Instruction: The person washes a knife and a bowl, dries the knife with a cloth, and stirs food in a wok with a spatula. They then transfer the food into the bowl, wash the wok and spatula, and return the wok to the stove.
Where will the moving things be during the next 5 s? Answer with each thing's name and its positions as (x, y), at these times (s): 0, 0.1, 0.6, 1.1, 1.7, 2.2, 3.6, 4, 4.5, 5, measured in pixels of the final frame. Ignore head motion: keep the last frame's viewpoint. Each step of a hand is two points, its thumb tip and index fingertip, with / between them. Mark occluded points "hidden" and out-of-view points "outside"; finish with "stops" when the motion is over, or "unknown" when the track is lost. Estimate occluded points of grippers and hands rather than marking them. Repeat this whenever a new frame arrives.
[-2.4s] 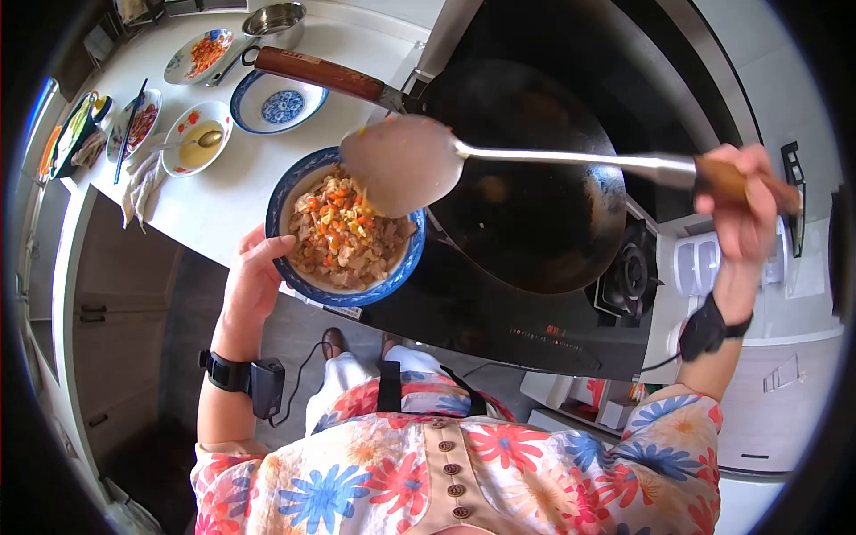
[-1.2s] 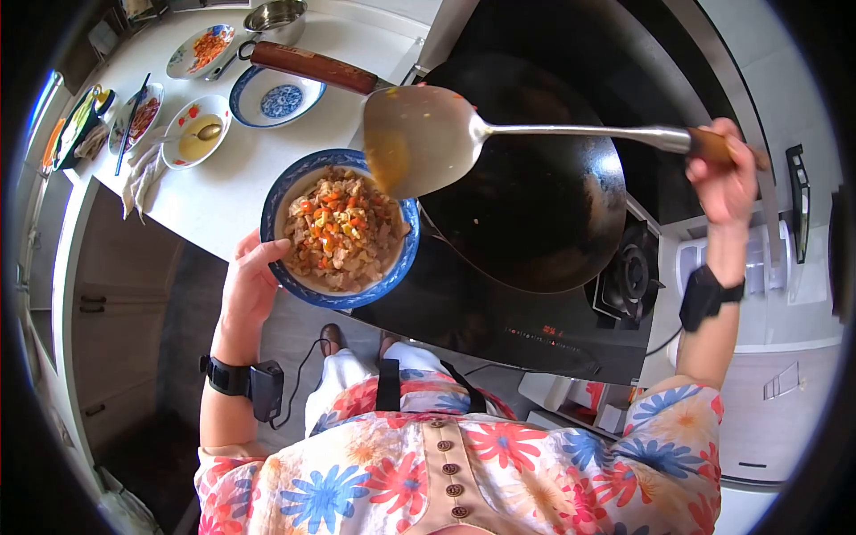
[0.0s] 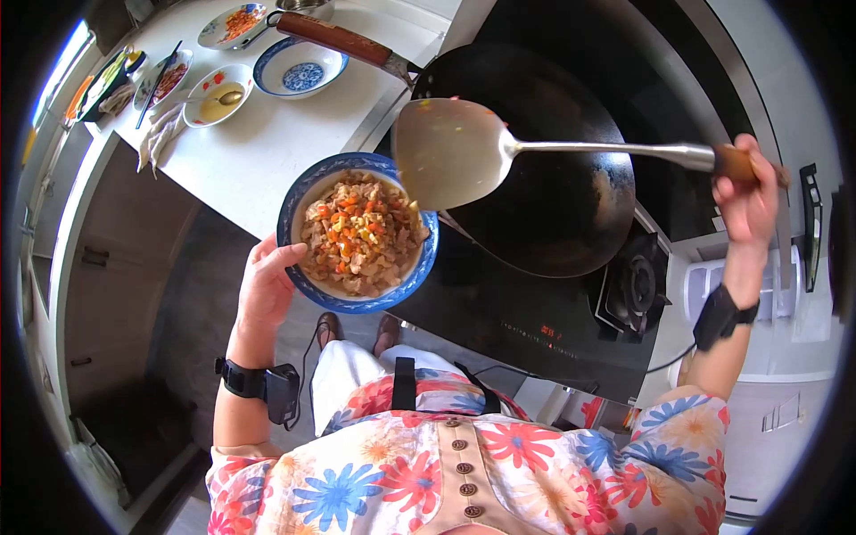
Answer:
blue-rimmed bowl of stir-fry: (357, 233) (357, 243) (334, 255) (368, 297) (613, 349) (697, 321) (701, 303) stops
metal spatula with wooden handle: (595, 148) (581, 187) (640, 168) (518, 144) (493, 116) stops
left hand: (296, 247)/(310, 231) (300, 251)/(309, 235) (276, 269)/(288, 248) (310, 308)/(325, 282) (584, 350)/(587, 328) (685, 317)/(682, 312) (681, 337)/(672, 324) (603, 373)/(595, 352) (380, 365)/(370, 335) (208, 44)/outside
right hand: (757, 155)/(738, 143) (779, 229)/(764, 202) (759, 249)/(752, 231) (516, 227)/(518, 209) (686, 344)/(683, 335) (703, 339)/(698, 335) (697, 336)/(689, 337) (665, 328)/(655, 332) (630, 310)/(615, 317) (546, 241)/(441, 240)

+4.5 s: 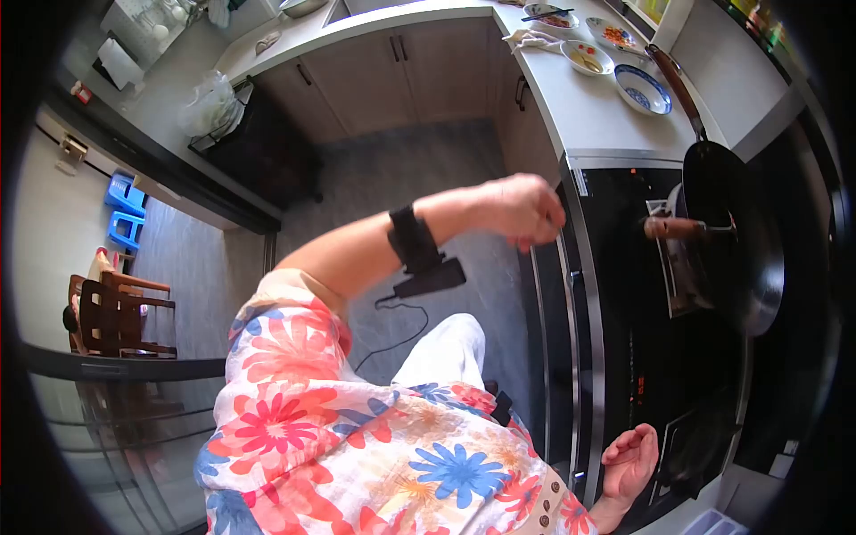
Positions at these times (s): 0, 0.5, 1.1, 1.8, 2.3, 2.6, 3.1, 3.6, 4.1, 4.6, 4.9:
metal spatula with wooden handle: (705, 229) (705, 229) (707, 243) (696, 274) (608, 136) (469, 30) outside (379, 7) (379, 7) (376, 10) (387, 4)
black wok with wooden handle: (733, 237) (733, 237) (729, 246) (729, 217) (628, 84) (475, 1) outside (383, 2) (389, 15) (385, 12) (379, 6)
left hand: (549, 236)/(555, 229) (618, 47)/(642, 29) (661, 81)/(675, 81) (605, 168)/(611, 172) (425, 73)/(442, 82) (317, 30)/(330, 32) (302, 7)/(310, 12) (313, 17)/(320, 20) stops
right hand: (654, 432)/(642, 425) (685, 260)/(637, 229) (677, 244)/(657, 228) (687, 295)/(666, 284) (558, 109)/(538, 130) (402, 2)/(392, 16) outside outside outside (354, 1)/(371, 4) (376, 0)/outside

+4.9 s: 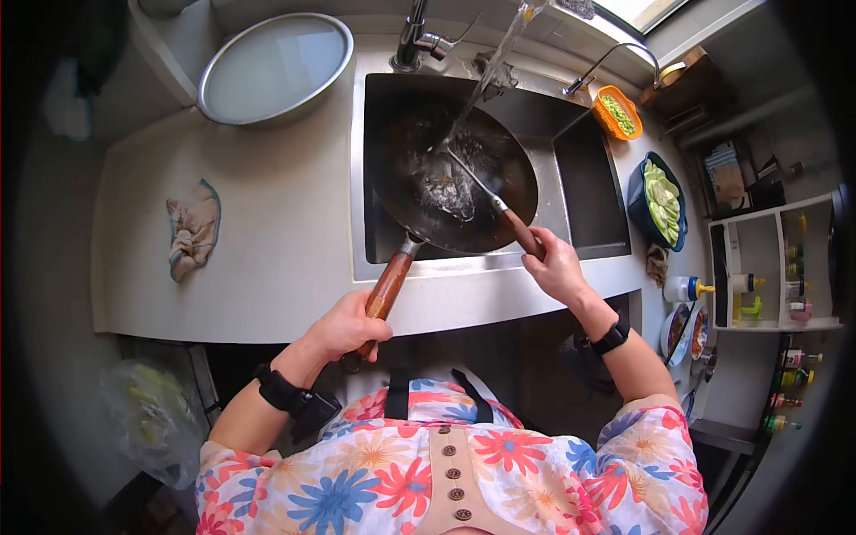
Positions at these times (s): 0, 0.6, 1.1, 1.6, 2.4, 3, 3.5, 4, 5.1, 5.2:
metal spatula with wooden handle: (492, 198) (530, 198) (519, 215) (515, 192) (524, 216) (526, 226) (519, 225) (479, 242) stops
black wok with wooden handle: (452, 171) (475, 172) (461, 167) (475, 175) (476, 181) (471, 171) (465, 168) (462, 167) (454, 162) (457, 161)
left hand: (394, 332)/(392, 310) (403, 343)/(405, 312) (380, 347)/(370, 324) (400, 351)/(400, 325) (414, 353)/(410, 326) (418, 366)/(405, 334) (399, 359)/(395, 329) (376, 338)/(384, 310) (374, 329)/(382, 306) (376, 330)/(383, 307)
right hand: (525, 256)/(528, 233) (577, 243)/(563, 253) (567, 269)/(564, 268) (561, 253)/(552, 238) (580, 276)/(569, 262) (585, 291)/(576, 272) (572, 278)/(563, 277) (546, 232)/(533, 233) (537, 245)/(500, 209) (509, 303)/(480, 269)

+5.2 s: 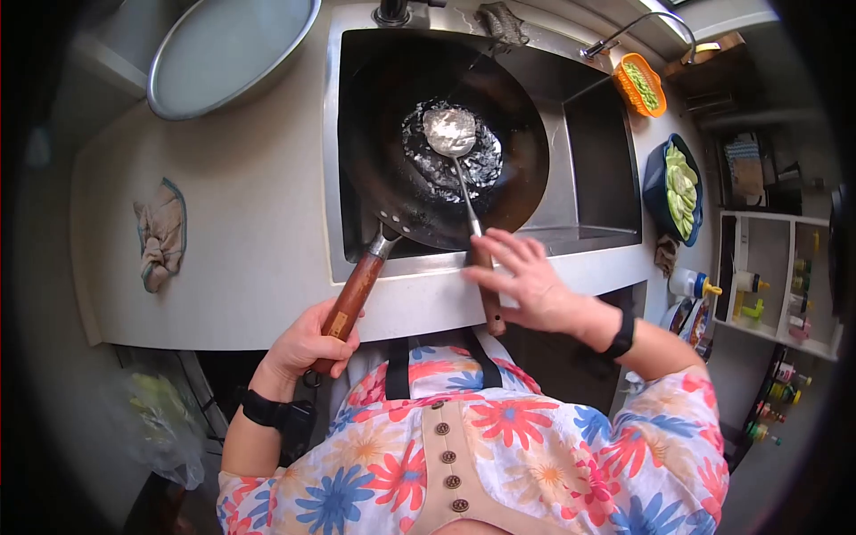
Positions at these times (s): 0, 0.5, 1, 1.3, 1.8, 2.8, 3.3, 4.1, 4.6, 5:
metal spatula with wooden handle: (472, 221) (557, 212) (523, 223) (537, 236) (569, 261) (560, 292) (581, 289) (644, 481) (631, 522) (635, 521)
black wok with wooden handle: (447, 143) (448, 156) (447, 138) (487, 112) (595, 186) (606, 234) (607, 245) (690, 482) (675, 493) (669, 488)
left hand: (352, 352)/(361, 318) (354, 352)/(363, 320) (368, 375)/(364, 334) (390, 384)/(387, 342) (403, 402)/(413, 359) (375, 388)/(389, 363) (410, 400)/(411, 369) (607, 519)/(619, 496) (648, 494)/(646, 488) (659, 480)/(655, 478)
right hand: (502, 308)/(470, 275) (612, 257)/(613, 240) (576, 298)/(580, 291) (582, 325)/(588, 327) (587, 370)/(597, 375) (565, 392)/(565, 398) (585, 393)/(593, 399) (621, 532)/(625, 533) outside (626, 533)/(629, 534)

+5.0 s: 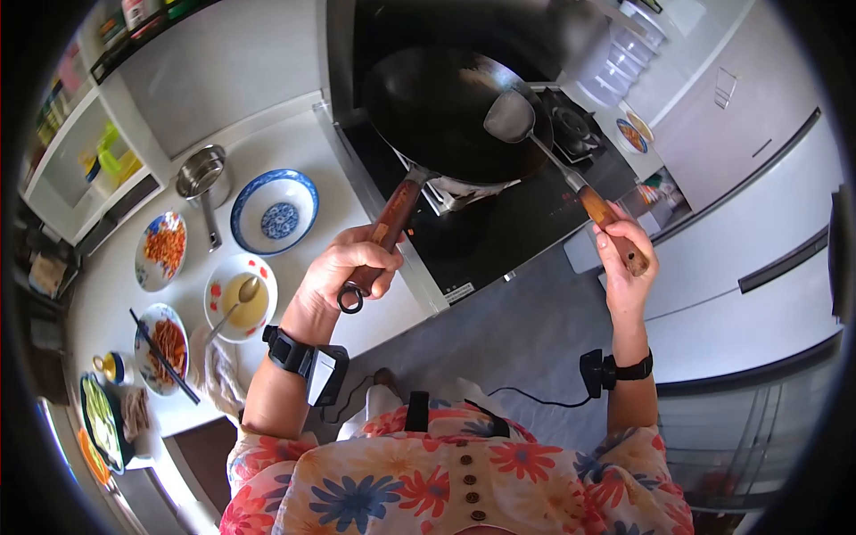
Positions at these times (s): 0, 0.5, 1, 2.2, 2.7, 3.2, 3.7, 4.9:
metal spatula with wooden handle: (568, 175) (544, 142) (516, 169) stops
black wok with wooden handle: (457, 115) (471, 115) (481, 119) (476, 132) stops
left hand: (390, 259)/(401, 241) (368, 206)/(383, 204) (331, 187)/(329, 176) (358, 305)/(354, 298) stops
right hand: (600, 237)/(608, 228) (572, 186)/(573, 177) (557, 225)/(548, 206) (518, 268)/(500, 286) (501, 275)/(503, 284) (504, 275)/(504, 286) (513, 285)/(514, 291) (419, 216)/(420, 216)

